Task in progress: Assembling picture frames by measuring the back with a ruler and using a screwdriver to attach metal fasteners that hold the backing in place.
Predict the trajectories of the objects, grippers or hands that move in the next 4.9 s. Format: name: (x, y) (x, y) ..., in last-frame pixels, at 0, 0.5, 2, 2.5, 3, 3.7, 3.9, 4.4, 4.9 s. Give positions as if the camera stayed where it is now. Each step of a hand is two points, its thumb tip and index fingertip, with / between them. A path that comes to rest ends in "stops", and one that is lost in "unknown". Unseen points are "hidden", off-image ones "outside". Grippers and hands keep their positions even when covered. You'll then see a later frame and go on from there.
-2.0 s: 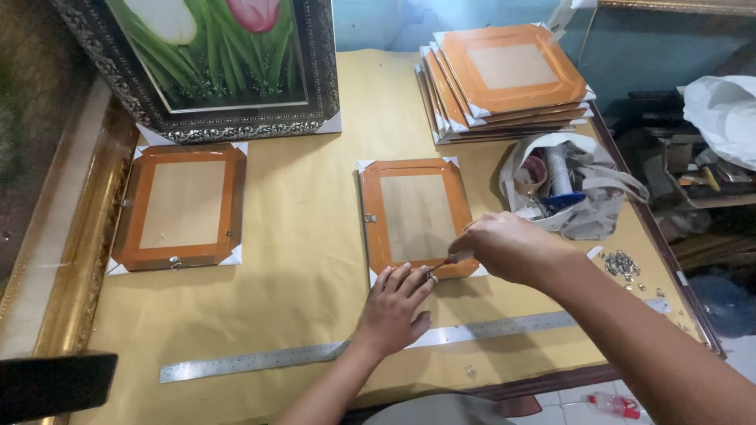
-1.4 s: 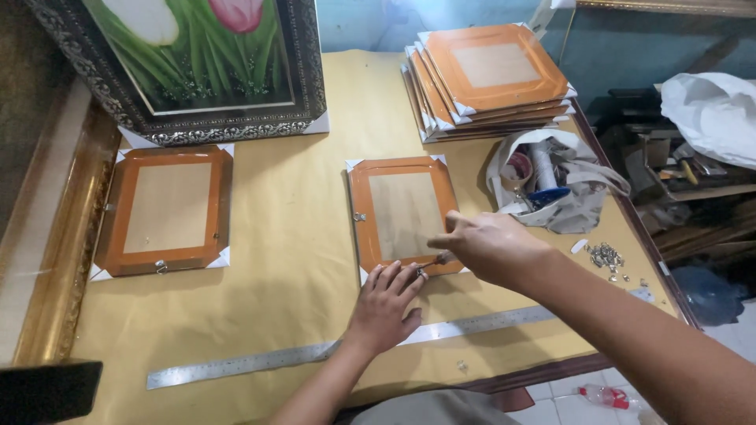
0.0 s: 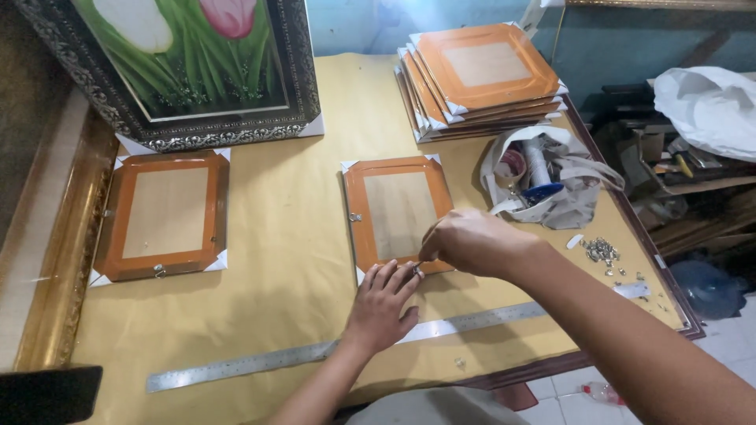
right hand: (451, 247)/(426, 265) (455, 255)/(444, 235) (451, 239)/(439, 251) (453, 246)/(439, 252) (462, 261)/(440, 241) (459, 251)/(440, 249) (439, 245)/(442, 257) (453, 253)/(433, 261) (429, 246)/(463, 233)

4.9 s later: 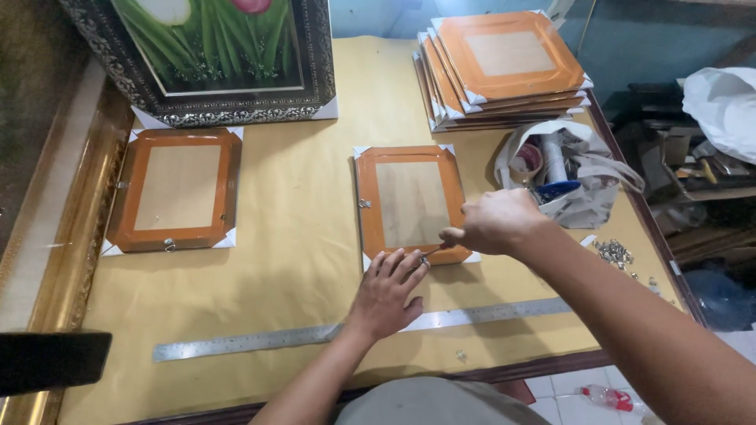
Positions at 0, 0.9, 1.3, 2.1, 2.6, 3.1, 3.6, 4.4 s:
screwdriver with clear and red handle: (445, 246) (436, 250) (447, 243) (445, 245) (447, 244) (490, 236) (507, 241) (506, 243)
left hand: (419, 300)/(427, 265) (418, 301)/(426, 266) (418, 300)/(427, 267) (418, 300)/(426, 266) (416, 301)/(426, 265) (421, 298)/(427, 264) (431, 284)/(431, 254) (364, 268)/(344, 259)
right hand: (439, 237)/(474, 226) (449, 248)/(449, 256) (443, 218)/(478, 229) (470, 247)/(451, 239) (450, 211)/(482, 241) (511, 254)/(504, 248) (527, 265)/(529, 247) (487, 245)/(476, 230)

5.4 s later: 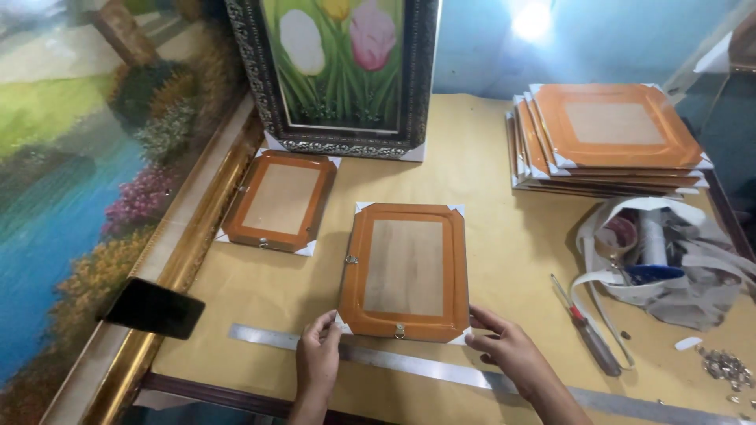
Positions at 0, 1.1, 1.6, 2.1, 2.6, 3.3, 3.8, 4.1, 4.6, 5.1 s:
orange-taped picture frame with white corners: (405, 268) (283, 209) (279, 193) stops
left hand: (335, 324)/(336, 312) (229, 253)/(206, 238) (237, 231)/(211, 215) (234, 235)/(215, 218) (254, 263)/(234, 248) (426, 296)/(421, 272) (430, 295)/(424, 271) stops
right hand: (469, 336)/(465, 305) (309, 269)/(313, 243) (300, 249)/(311, 227) (304, 240)/(324, 217) (381, 275)/(380, 264) (509, 306)/(504, 286) (509, 309)/(502, 290) (505, 313)/(498, 296) stops

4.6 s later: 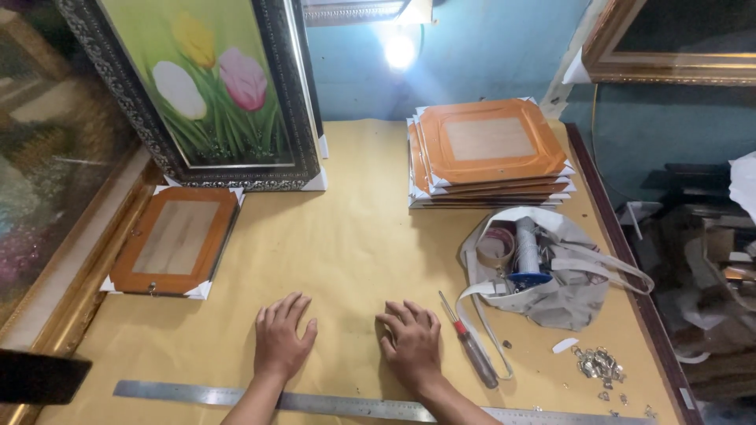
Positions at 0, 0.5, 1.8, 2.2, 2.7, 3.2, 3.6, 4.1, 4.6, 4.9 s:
orange-taped picture frame with white corners: (489, 139) (489, 139) (489, 139) (488, 139) (488, 140) (471, 157) (377, 261) (361, 284) stops
left hand: (313, 322)/(309, 301) (312, 320)/(310, 299) (388, 277)/(383, 261) (438, 187)/(425, 176) (446, 173)/(431, 163) (400, 203)/(389, 183) (303, 313)/(297, 291) (288, 333)/(287, 313) (292, 327)/(286, 312) (293, 325)/(286, 313)
right hand: (384, 335)/(376, 318) (381, 337)/(375, 321) (422, 290)/(417, 278) (556, 173)/(552, 168) (566, 175)/(574, 166) (574, 210)/(571, 196) (455, 323)/(452, 300) (431, 338)/(427, 330) (435, 338)/(436, 316) (431, 337)/(435, 315)

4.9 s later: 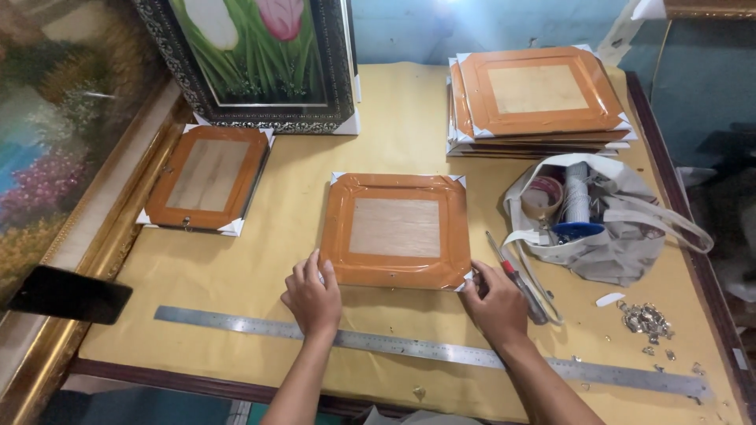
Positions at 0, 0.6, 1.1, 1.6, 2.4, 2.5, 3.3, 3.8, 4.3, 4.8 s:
long steel ruler: (416, 348) (416, 348) (416, 348) (416, 348) (416, 348) (416, 348) (416, 348) (405, 341) (411, 344) (553, 300)
left hand: (325, 264)/(317, 253) (338, 263)/(318, 251) (337, 264)/(317, 248) (338, 268)/(314, 251) (333, 269)/(313, 252) (332, 271)/(310, 250) (332, 282)/(312, 252) (345, 352)/(357, 329) (350, 342)/(348, 333) (317, 278)/(303, 269)
right hand: (466, 283)/(470, 262) (471, 280)/(469, 261) (467, 282)/(469, 264) (468, 282)/(467, 265) (468, 282)/(466, 264) (468, 282)/(466, 264) (480, 269)/(478, 263) (392, 355)/(387, 333) (407, 353)/(408, 355) (511, 289)/(539, 312)

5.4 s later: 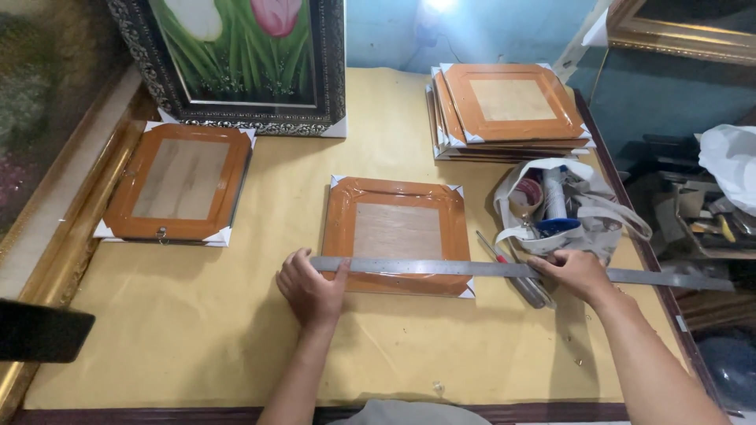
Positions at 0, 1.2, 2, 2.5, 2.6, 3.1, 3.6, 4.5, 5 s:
screwdriver with clear and red handle: (506, 263) (488, 245) (492, 213) (511, 232) (508, 242) (522, 246) (524, 246) (514, 236) (514, 242)
left hand: (347, 263)/(309, 251) (351, 264)/(313, 260) (352, 264)/(316, 260) (355, 264)/(318, 260) (355, 264)/(320, 261) (357, 265)/(319, 259) (354, 258)/(321, 258) (354, 259)/(321, 252) (352, 259)/(320, 259)
right hand: (530, 259)/(550, 276) (489, 247)/(488, 243) (487, 212)/(488, 206) (527, 225)/(533, 212) (530, 223)/(527, 211) (501, 237)/(504, 234) (505, 242)/(493, 249) (496, 235)/(484, 246) (496, 237)/(485, 244)

